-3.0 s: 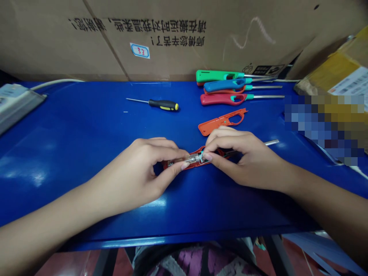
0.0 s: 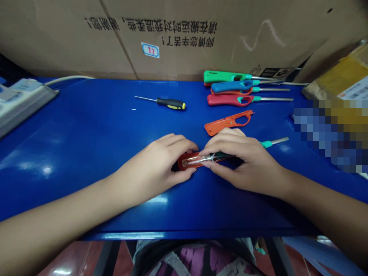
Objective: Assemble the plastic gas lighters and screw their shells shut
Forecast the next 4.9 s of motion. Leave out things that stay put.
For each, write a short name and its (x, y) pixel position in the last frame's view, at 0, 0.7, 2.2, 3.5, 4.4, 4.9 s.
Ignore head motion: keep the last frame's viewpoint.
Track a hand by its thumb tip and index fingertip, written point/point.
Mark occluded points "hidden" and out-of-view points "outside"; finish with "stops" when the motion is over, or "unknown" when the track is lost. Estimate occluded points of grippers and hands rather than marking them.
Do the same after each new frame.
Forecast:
clear plastic gas tank: (196, 160) (197, 160) (195, 157) (194, 153) (199, 154) (196, 157)
left hand: (194, 167)/(198, 156) (198, 161)/(202, 152) (198, 164)/(204, 152) (198, 161)/(202, 148) (211, 161)/(213, 154) (210, 161)/(211, 162)
right hand: (206, 162)/(202, 161) (210, 158)/(202, 155) (208, 158)/(205, 153) (209, 164)/(203, 145) (223, 159)/(212, 153) (214, 166)/(207, 157)

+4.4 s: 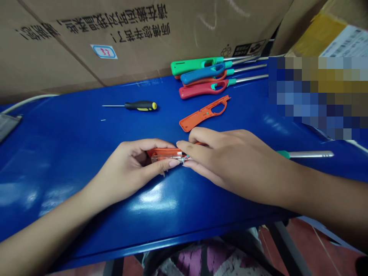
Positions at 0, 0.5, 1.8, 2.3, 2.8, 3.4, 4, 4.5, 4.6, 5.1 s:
orange lighter body with metal nozzle: (187, 157) (193, 158) (185, 159) (182, 155) (184, 154) (178, 145) (177, 144) (176, 145) (174, 145) (169, 144)
clear plastic gas tank: (168, 159) (165, 162) (161, 167) (161, 169) (162, 164) (151, 152) (146, 154) (144, 152) (142, 151) (160, 156)
left hand: (181, 164)/(183, 155) (179, 164)/(182, 164) (160, 156)/(175, 163) (163, 158)/(178, 167) (167, 159)/(178, 162) (159, 151)/(168, 141) (158, 157)/(158, 151) (154, 155)/(157, 151) (153, 154)/(156, 151) (156, 166)/(157, 158)
right hand: (195, 158)/(184, 153) (185, 169)/(180, 159) (177, 166)/(169, 166) (176, 166)/(166, 167) (186, 167)/(162, 150) (192, 150)/(189, 141) (193, 149)/(188, 139) (194, 149)/(189, 140) (192, 150)/(182, 136) (177, 152)/(172, 157)

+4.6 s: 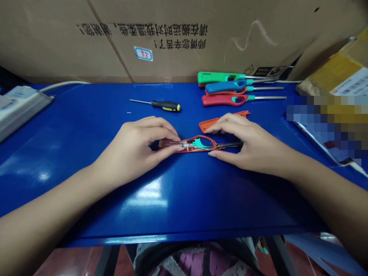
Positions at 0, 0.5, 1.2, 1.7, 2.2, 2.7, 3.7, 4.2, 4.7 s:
orange lighter body with metal nozzle: (200, 144) (197, 142) (197, 142) (207, 150) stops
clear plastic gas tank: (174, 144) (189, 151) (192, 143) (194, 157) (194, 161) (195, 160) (196, 160) stops
left hand: (184, 148)/(184, 146) (185, 159)/(190, 151) (182, 160)/(185, 132) (191, 165)/(198, 148) (197, 168)/(203, 155) (192, 158)/(201, 151) (189, 162)/(206, 160) (190, 171)/(206, 162) (192, 178)/(209, 163)
right hand: (213, 152)/(206, 137) (204, 150)/(197, 154) (209, 144)/(209, 146) (209, 153)/(208, 157) (208, 155)/(208, 160) (208, 156)/(206, 158) (208, 149)/(206, 144) (207, 151)/(206, 146) (204, 153)/(205, 147)

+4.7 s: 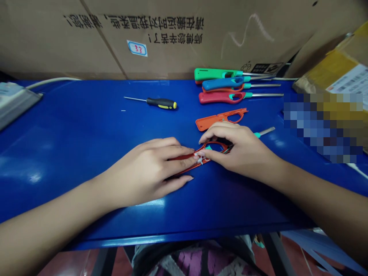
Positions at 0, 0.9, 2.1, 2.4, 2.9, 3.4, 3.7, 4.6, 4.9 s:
orange lighter body with metal nozzle: (207, 151) (194, 137) (196, 138) (197, 139) (197, 140) (199, 139) (199, 140) (197, 142) (197, 143)
clear plastic gas tank: (196, 159) (177, 138) hidden hidden hidden hidden hidden (174, 148) (175, 148)
left hand: (190, 178)/(207, 162) (171, 144)/(181, 138) (182, 158)/(198, 146) (185, 160)/(198, 146) (184, 160)/(198, 147) (188, 167)/(203, 150) (187, 168)/(204, 150) (186, 151)/(193, 143) (184, 150)/(197, 134)
right hand: (201, 152)/(203, 146) (217, 147)/(214, 139) (207, 141)/(207, 143) (208, 141)/(206, 143) (208, 140)/(206, 145) (209, 141)/(208, 147) (206, 141)/(206, 145) (204, 142)/(206, 145) (203, 142)/(207, 145)

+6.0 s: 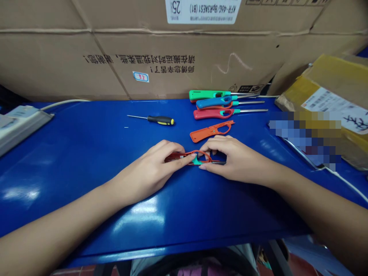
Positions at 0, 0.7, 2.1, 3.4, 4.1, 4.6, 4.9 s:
orange lighter body with metal nozzle: (197, 159) (195, 159) (198, 162) (198, 166) (197, 167) stops
orange lighter shell half: (211, 131) (211, 131) (215, 134) (187, 154) (188, 162) stops
left hand: (177, 167)/(198, 156) (186, 167)/(194, 151) (186, 166)/(191, 159) (171, 165)/(174, 156) (171, 175)/(175, 167) stops
right hand: (203, 166)/(203, 161) (200, 166)/(203, 161) (214, 140)/(218, 137) (206, 161)/(198, 147) (203, 169)/(200, 156) (203, 171)/(194, 156) (202, 170)/(195, 158)

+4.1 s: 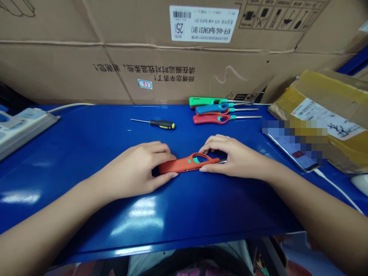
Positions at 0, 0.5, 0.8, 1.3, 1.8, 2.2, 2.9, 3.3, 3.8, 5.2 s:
orange lighter body with metal nozzle: (196, 167) (197, 168) (197, 169) (197, 169) (196, 163) (196, 163) (193, 148) (196, 155) (197, 160) (195, 164)
orange lighter shell half: (189, 163) (190, 164) (190, 164) (191, 165) (190, 160) (189, 161) (187, 154) (188, 151) (190, 157) (187, 161)
left hand: (173, 174)/(176, 167) (174, 175)/(177, 168) (174, 175)/(176, 168) (177, 177)/(180, 169) (180, 169)/(182, 158) (182, 171)/(184, 168) (178, 158)/(177, 159) (180, 147)/(184, 146) (182, 171)/(190, 155) (179, 171)/(181, 165)
right hand: (202, 169)/(200, 157) (201, 171)/(194, 157) (201, 170)/(194, 159) (203, 170)/(194, 160) (201, 165)/(196, 161) (199, 165)/(201, 162) (208, 153)/(204, 148) (202, 162)/(190, 145) (203, 165)/(193, 155) (199, 170)/(194, 159)

